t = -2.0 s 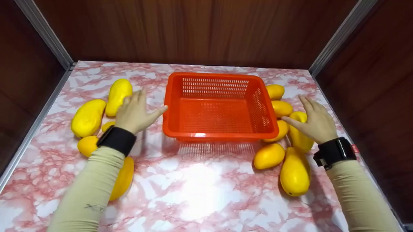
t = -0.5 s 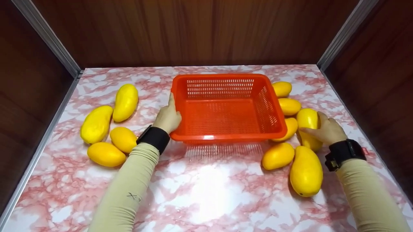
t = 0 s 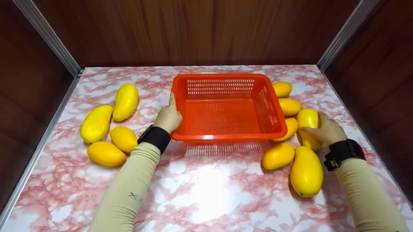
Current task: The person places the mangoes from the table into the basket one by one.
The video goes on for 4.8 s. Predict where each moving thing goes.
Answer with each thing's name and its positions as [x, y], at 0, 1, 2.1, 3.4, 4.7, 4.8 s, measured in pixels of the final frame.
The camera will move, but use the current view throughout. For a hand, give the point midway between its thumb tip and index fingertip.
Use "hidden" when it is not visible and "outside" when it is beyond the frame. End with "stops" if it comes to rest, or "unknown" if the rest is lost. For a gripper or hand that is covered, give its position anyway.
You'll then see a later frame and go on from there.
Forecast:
large yellow mango: [309, 129] [310, 117] [289, 98] [246, 91] [237, 115] [237, 115]
right hand: [313, 117] [315, 104] [296, 87] [248, 81] [235, 108] [235, 109]

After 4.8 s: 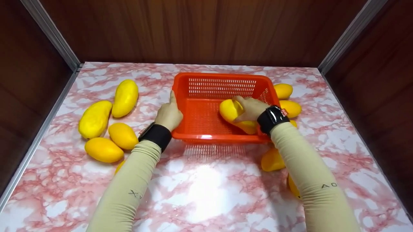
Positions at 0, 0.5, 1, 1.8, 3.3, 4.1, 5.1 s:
right hand: [236, 109] [237, 109] [241, 103] [263, 89] [285, 104] [286, 106] [289, 106]

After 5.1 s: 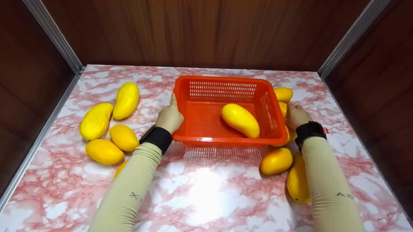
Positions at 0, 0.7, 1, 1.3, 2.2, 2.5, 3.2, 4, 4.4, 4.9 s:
small orange-yellow mango: [283, 110] [285, 110] [285, 110] [285, 109] [286, 98] [286, 94] [283, 88] [263, 81] [255, 82] [249, 93]
right hand: [289, 109] [289, 111] [290, 109] [290, 108] [293, 97] [292, 93] [289, 87] [270, 79] [262, 81] [255, 91]

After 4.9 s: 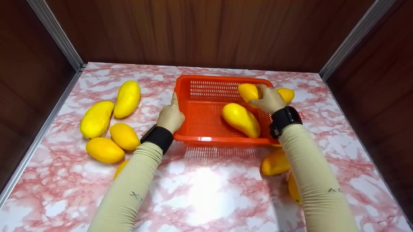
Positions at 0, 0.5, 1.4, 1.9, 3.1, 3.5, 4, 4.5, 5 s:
small orange-yellow mango: [250, 93] [246, 100] [243, 110] stops
right hand: [256, 91] [252, 98] [248, 106] [254, 101] [285, 107] [286, 118] [283, 126] [285, 138] [285, 139]

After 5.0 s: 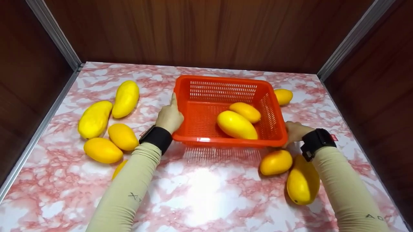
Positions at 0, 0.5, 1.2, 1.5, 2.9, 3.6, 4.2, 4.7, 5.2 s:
small orange-yellow mango: [288, 137] [289, 136] [291, 120] [293, 115] [273, 101] [252, 114] [246, 126] [240, 127] [236, 129]
right hand: [284, 139] [283, 139] [295, 119] [296, 115] [276, 101] [256, 113] [252, 125] [246, 125] [240, 125]

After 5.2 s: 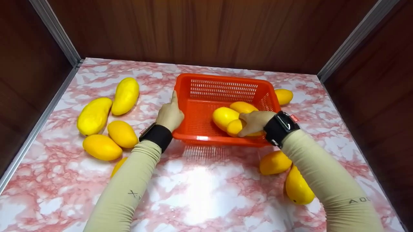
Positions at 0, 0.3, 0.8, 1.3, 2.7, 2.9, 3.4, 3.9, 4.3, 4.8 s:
right hand: [241, 124] [240, 124] [243, 129] [243, 128] [256, 129] [260, 132] [271, 143] [276, 155] [275, 160] [273, 163]

